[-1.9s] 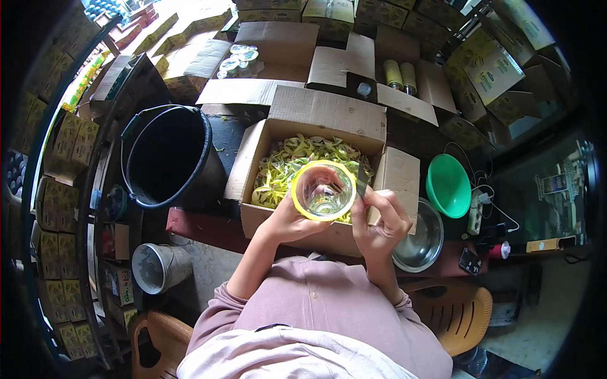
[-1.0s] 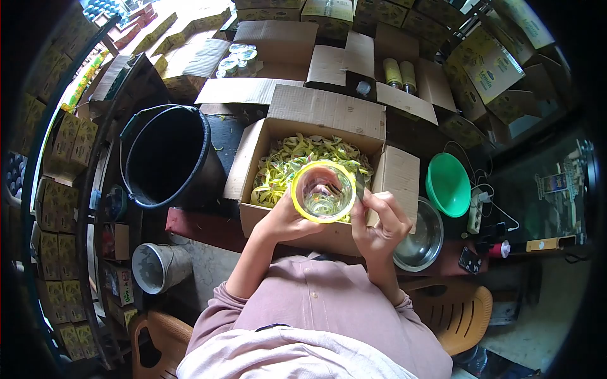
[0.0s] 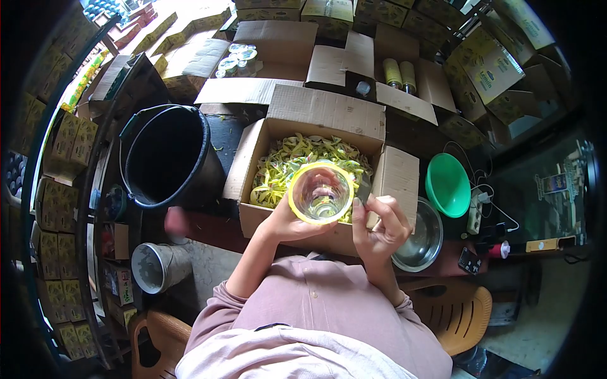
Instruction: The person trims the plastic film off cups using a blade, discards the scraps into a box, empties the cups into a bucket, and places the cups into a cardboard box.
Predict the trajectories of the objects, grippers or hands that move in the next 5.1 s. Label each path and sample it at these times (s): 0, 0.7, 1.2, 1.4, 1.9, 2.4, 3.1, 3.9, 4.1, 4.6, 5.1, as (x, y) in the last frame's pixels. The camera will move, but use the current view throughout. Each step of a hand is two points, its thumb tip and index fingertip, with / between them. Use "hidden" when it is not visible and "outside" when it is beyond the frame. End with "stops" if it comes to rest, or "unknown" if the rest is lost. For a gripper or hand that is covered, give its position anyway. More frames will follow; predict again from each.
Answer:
clear printed plastic cup with yellow rim: (322, 194) (330, 210) (326, 190) (327, 191) (326, 193) (323, 203) (319, 193) (319, 188) stops
flat metal blade: (363, 191) (361, 185) (368, 184) (360, 187) (361, 184) (353, 184) (363, 178) (356, 176) (357, 174) (356, 181) (355, 181)
left hand: (334, 226)/(330, 173) (331, 242)/(342, 186) (327, 212)/(322, 162) (334, 218)/(323, 162) (335, 222)/(326, 171) (324, 237)/(330, 180) (321, 195)/(320, 165) (329, 206)/(318, 161) (330, 212)/(321, 165) (319, 206)/(322, 161) (332, 213)/(324, 168)
right hand: (360, 202)/(363, 193) (358, 202)/(360, 189) (362, 196)/(368, 188) (355, 200)/(361, 187) (356, 196)/(362, 182) (355, 200)/(355, 186) (356, 196)/(363, 185) (354, 193)/(359, 179) (355, 192)/(359, 178) (354, 197)/(359, 185) (354, 197)/(358, 184)

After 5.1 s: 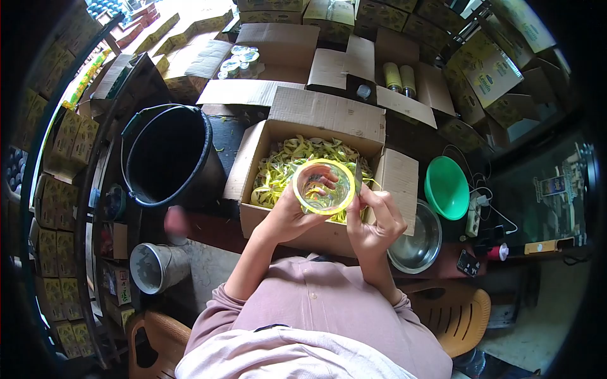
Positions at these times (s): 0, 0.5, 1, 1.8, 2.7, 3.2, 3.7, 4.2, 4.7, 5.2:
clear printed plastic cup with yellow rim: (323, 189) (324, 195) (322, 191) (318, 190) (321, 192) (323, 193) (322, 198) (320, 202) (323, 206) (324, 197)
flat metal blade: (358, 181) (355, 180) (362, 179) (352, 186) (357, 188) (358, 189) (369, 190) (356, 196) (358, 191) (360, 191)
left hand: (334, 213)/(327, 168) (334, 221)/(333, 180) (339, 220)/(326, 170) (330, 216)/(316, 165) (333, 222)/(319, 170) (333, 221)/(321, 172) (338, 230)/(328, 175) (331, 231)/(328, 182) (331, 236)/(333, 187) (335, 227)/(326, 170)
right hand: (356, 197)/(360, 183) (357, 198)/(358, 182) (357, 196)/(362, 184) (351, 200)/(355, 194) (353, 203)/(358, 197) (353, 203)/(356, 194) (362, 205)/(368, 200) (353, 210)/(357, 200) (356, 207)/(360, 195) (356, 205)/(361, 193)

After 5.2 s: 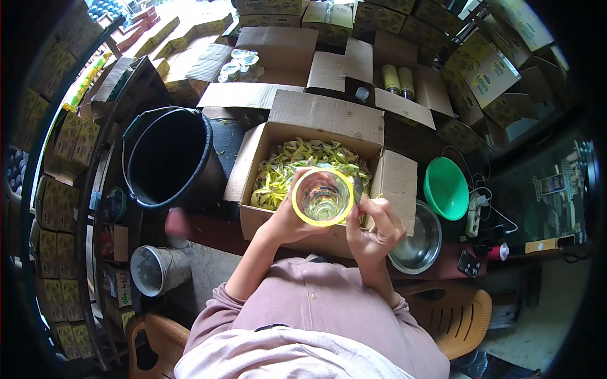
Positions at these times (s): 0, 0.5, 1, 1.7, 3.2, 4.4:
flat metal blade: (358, 190) (365, 187) (361, 191) (372, 191) (360, 188) (364, 180)
left hand: (334, 226)/(324, 170) (337, 219)/(330, 167) (343, 216)/(328, 167) (338, 222)/(333, 171) (338, 226)/(336, 179) (339, 221)/(337, 179)
right hand: (354, 204)/(359, 192) (360, 204)/(366, 191) (355, 205)/(362, 194) (364, 205)/(370, 197) (357, 203)/(363, 190) (360, 197)/(365, 185)

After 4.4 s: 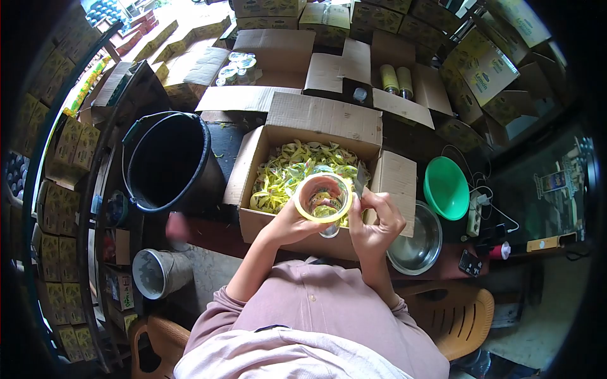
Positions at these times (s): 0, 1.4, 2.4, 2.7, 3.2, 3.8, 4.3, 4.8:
clear printed plastic cup with yellow rim: (324, 202) (276, 218) (187, 150) (163, 145) (171, 164) (363, 80) (353, 100) (360, 95)
flat metal blade: (359, 182) (385, 219) stops
left hand: (335, 224)/(333, 181) (260, 201)/(279, 184) (170, 158)/(184, 147) (151, 188)/(143, 171) (144, 177)/(131, 170) (149, 174)/(138, 165) (154, 175)/(143, 165) (150, 176)/(138, 166)
right hand: (356, 199)/(360, 187) (289, 215)/(290, 205) (194, 171)/(209, 145) (177, 162)/(171, 138) (183, 182)/(179, 159) (366, 76)/(379, 69) (354, 100)/(363, 94) (316, 74)/(324, 60)

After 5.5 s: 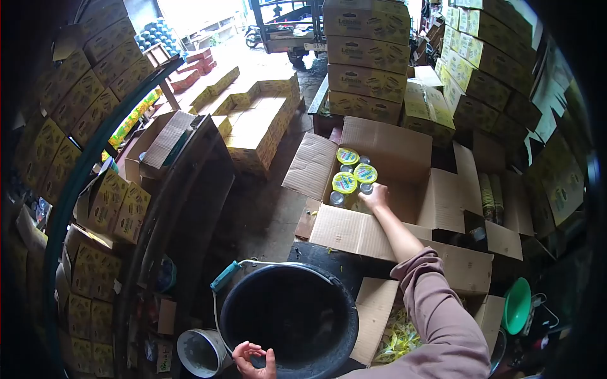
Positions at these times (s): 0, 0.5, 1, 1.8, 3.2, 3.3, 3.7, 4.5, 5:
flat metal blade: (476, 351) (476, 351) (476, 351) (485, 350) (273, 354) (272, 355) (272, 354) (296, 371) (291, 368)
plastic cup with yellow lemon film lid: (365, 193) (435, 228) outside (274, 356) (270, 355) (270, 356) (270, 356) (278, 365) (281, 370)
left hand: (270, 351)/(246, 341) (273, 360)/(241, 353) outside/(393, 378) (292, 356)/(286, 343) (292, 356)/(267, 342) (292, 356)/(266, 342) (294, 356)/(265, 342) (298, 375)/(284, 347) (297, 377)/(288, 353)
right hand: (360, 194)/(368, 189) (437, 233)/(448, 217) outside (477, 361)/(482, 355) (290, 378)/(282, 370) (290, 378)/(278, 370) outside/(280, 370) outside (317, 376)/outside

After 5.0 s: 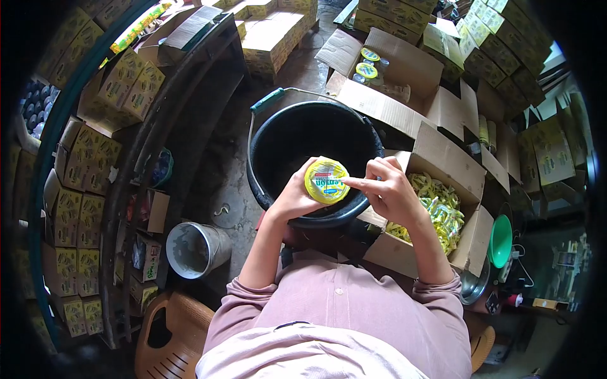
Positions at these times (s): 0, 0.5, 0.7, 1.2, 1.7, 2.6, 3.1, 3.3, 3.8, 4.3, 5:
flat metal blade: (337, 180) (336, 181) (344, 178) (397, 198) (396, 212) (467, 247) (483, 257) (490, 260) (491, 252) (494, 254) (505, 260)
plastic cup with yellow lemon film lid: (325, 182) (330, 182) (329, 181) (321, 174) (300, 155) (312, 187) (312, 192) (318, 198) (315, 196) (315, 196) (437, 212)
left hand: (338, 199)/(332, 167) (343, 200)/(336, 170) (341, 198)/(334, 168) (331, 189)/(327, 158) (304, 170)/(307, 157) (314, 212)/(299, 198) (319, 205)/(303, 192) (321, 213)/(305, 201) (321, 207)/(305, 193) (323, 207)/(309, 191) (445, 201)/(443, 184)
right hand: (364, 187)/(345, 182) (360, 186)/(342, 186) (370, 182)/(351, 181) (408, 211)/(407, 200) (401, 226)/(403, 215) (459, 261)/(468, 252) (475, 269)/(482, 260) (481, 272)/(484, 261) (477, 258)/(477, 253) (479, 260)/(481, 254) (490, 263)/(494, 259)

